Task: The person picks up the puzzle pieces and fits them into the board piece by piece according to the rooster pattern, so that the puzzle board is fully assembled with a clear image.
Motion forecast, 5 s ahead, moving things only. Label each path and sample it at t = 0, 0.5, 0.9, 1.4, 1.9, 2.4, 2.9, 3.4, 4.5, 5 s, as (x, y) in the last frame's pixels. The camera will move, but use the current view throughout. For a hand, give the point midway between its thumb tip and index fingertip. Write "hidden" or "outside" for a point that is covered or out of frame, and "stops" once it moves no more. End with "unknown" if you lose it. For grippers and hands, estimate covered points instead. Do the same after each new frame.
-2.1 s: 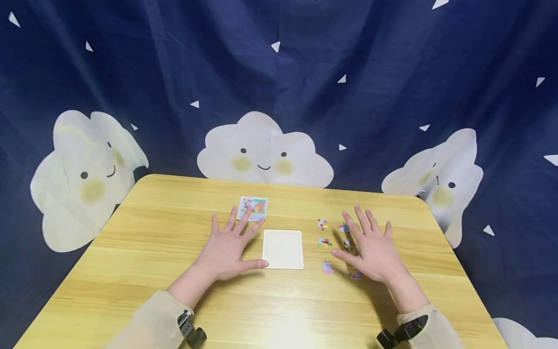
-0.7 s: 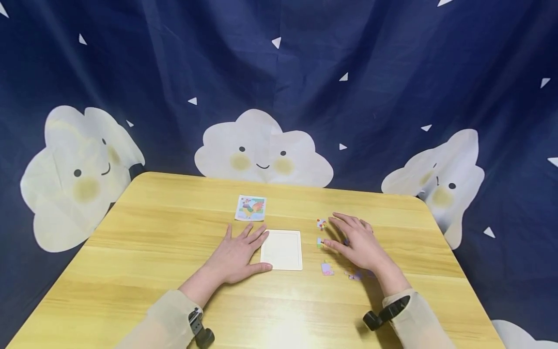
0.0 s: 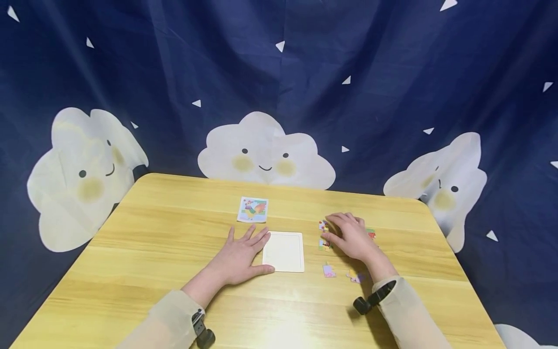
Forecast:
puzzle piece with rooster head: (323, 226) (322, 225) (323, 225) (324, 225) (326, 227) (322, 226) (315, 226) (305, 228) (286, 235) (279, 237)
right hand: (323, 226) (320, 226) (320, 226) (323, 227) (325, 228) (322, 228) (315, 228) (305, 230) (286, 237) (279, 238)

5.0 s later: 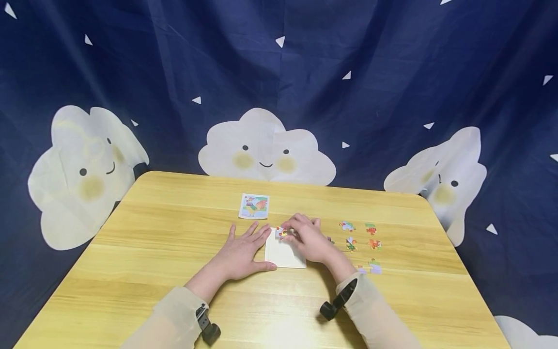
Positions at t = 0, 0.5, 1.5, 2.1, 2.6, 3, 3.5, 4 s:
right hand: (280, 235) (275, 236) (273, 237) (273, 236) (272, 236) (276, 234) (289, 231) (304, 229)

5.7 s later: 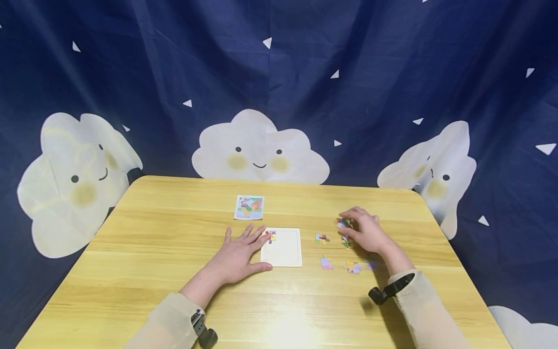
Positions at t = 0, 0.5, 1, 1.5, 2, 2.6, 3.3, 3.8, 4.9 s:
light blue and teal puzzle piece: (343, 223) (343, 223) (343, 222) (341, 223) (340, 223) (333, 220) (317, 220) (307, 223) (289, 232)
right hand: (339, 223) (340, 224) (341, 224) (340, 225) (338, 224) (330, 221) (314, 221) (304, 225) (285, 232)

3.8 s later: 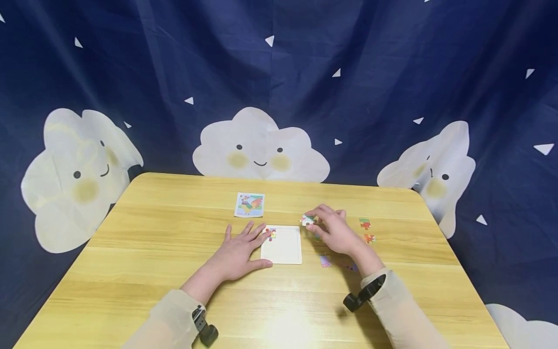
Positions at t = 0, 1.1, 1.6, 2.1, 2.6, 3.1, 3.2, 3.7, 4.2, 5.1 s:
light blue and teal puzzle piece: (308, 221) (289, 229) (284, 232) stops
right hand: (304, 223) (285, 230) (281, 233) (277, 234) (277, 235) (277, 235) (278, 235) (280, 235) (285, 233) (308, 228)

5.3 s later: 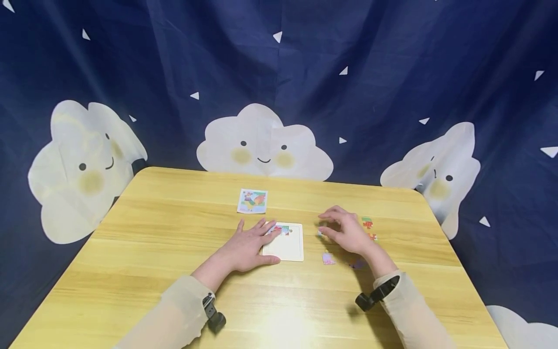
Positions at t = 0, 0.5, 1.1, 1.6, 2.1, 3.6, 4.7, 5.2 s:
red and green puzzle piece: (367, 223) (367, 223) (367, 223) (367, 223) (368, 223) (366, 223) (337, 222) (324, 223)
right hand: (318, 224) (338, 223) (353, 224) (362, 222) (365, 223) (368, 222) (335, 221) (322, 222)

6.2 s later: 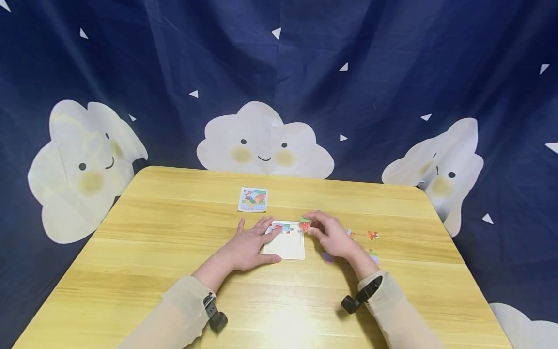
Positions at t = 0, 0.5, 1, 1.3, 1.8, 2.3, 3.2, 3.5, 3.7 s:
red and green puzzle piece: (305, 225) (298, 228) stops
right hand: (303, 224) (296, 228) (293, 229) stops

